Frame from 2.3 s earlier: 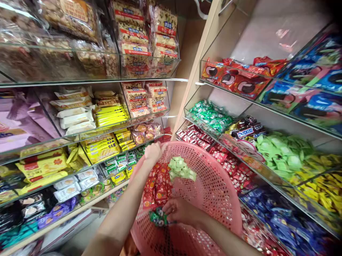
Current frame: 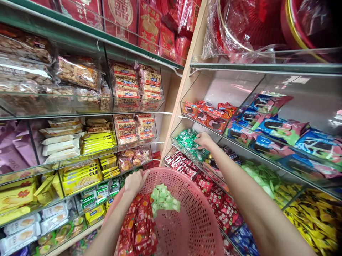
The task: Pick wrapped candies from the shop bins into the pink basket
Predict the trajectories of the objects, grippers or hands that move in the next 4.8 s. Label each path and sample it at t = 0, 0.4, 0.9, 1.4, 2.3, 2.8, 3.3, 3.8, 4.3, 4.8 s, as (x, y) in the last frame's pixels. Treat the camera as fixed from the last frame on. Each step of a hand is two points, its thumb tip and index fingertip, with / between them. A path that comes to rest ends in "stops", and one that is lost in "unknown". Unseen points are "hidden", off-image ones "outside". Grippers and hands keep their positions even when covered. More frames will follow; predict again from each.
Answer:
pink plastic basket: (165, 226) (165, 227) (165, 237) (167, 242) (169, 244) (168, 245) (169, 245) stops
bunch of dark green wrapped candies: (196, 141) (183, 138) outside outside outside outside outside outside outside outside
left hand: (148, 171)/(141, 175) (149, 170)/(141, 173) (152, 169)/(144, 173) (154, 170)/(146, 173) stops
right hand: (194, 141)/(195, 137) (182, 137)/(183, 137) (147, 248)/(147, 247) outside outside outside outside outside outside outside

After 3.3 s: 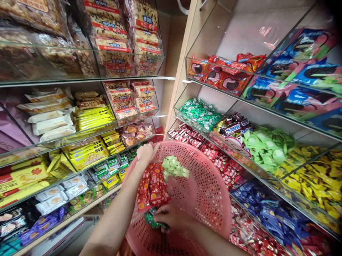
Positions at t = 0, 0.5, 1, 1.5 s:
right hand: (153, 218)/(154, 221) (152, 214)/(155, 213) (154, 216)/(157, 212) (154, 216)/(149, 211)

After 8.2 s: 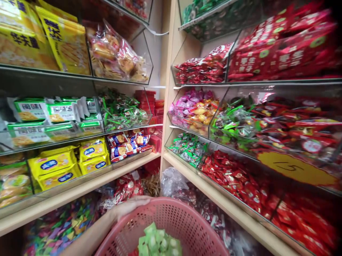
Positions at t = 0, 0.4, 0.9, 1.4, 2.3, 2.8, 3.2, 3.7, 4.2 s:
pink plastic basket: (163, 238) (175, 202) (173, 209) (175, 224) outside outside outside outside outside
red wrapped candy: hidden hidden hidden hidden (239, 170) (194, 242) (185, 229) (186, 250) outside
left hand: (148, 202)/(155, 199) (162, 187)/(168, 186) (160, 185)/(165, 181) (161, 185)/(165, 182) (160, 188)/(165, 184) (161, 188)/(166, 184) (159, 189)/(164, 184) (158, 190)/(163, 184) (155, 196)/(156, 195)

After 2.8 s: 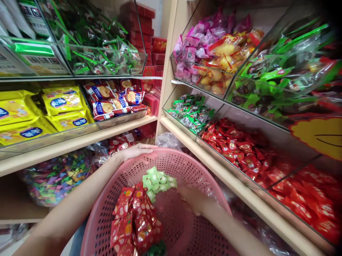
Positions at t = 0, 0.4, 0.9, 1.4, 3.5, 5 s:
pink plastic basket: (159, 215) (157, 215) (158, 218) (158, 220) (159, 186) (161, 203)
red wrapped candy: (181, 195) (170, 185) (169, 199) (177, 217) hidden (165, 236)
left hand: (153, 152)/(159, 148) (150, 152)/(157, 148) (150, 153)/(156, 148) (146, 158)/(147, 157) (148, 142)/(151, 147) (147, 144)/(150, 145)
right hand: (188, 203)/(174, 193) (179, 192)/(169, 184) (175, 208)/(168, 200) (181, 225)/(175, 219) unknown

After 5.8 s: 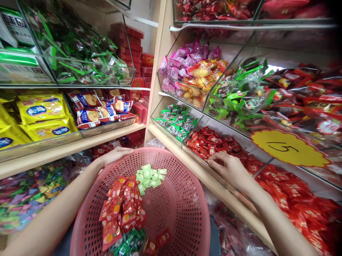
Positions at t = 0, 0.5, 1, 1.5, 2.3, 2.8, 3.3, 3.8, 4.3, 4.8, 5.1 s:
red wrapped candy: (207, 159) (184, 185) (162, 221) (155, 240) (167, 229) (167, 229) (167, 229) (167, 229) hidden hidden hidden
red wrapped candy: hidden hidden hidden hidden hidden hidden (210, 156) (204, 156) (165, 226) (162, 231) (160, 232)
right hand: (209, 160)/(209, 163) (189, 183)/(187, 188) (162, 231)/(160, 224) (154, 246)/(154, 228) (170, 208)/(166, 202) (208, 160)/(204, 154) (210, 156)/(208, 157) (208, 161)/(205, 160) (171, 223)/(166, 224) (170, 226)/(165, 226) (167, 226)/(164, 227)

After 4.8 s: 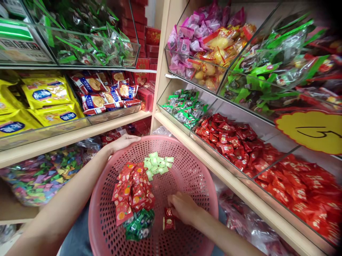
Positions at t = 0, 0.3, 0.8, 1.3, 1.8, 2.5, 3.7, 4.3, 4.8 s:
pink plastic basket: (153, 198) (153, 198) (149, 191) (152, 196) (153, 198) (150, 193) (151, 195) stops
red wrapped candy: hidden hidden hidden (224, 139) (176, 203) hidden hidden hidden hidden
red wrapped candy: hidden hidden hidden hidden hidden hidden (210, 138) (176, 205) (175, 206)
right hand: (176, 208)/(172, 208) (173, 208)/(170, 208) (220, 146)/(214, 145) (229, 147)/(229, 149) (178, 203)/(175, 203) (181, 187)/(180, 191) (213, 141)/(208, 145) (178, 208)/(178, 205) (178, 210)/(175, 207)

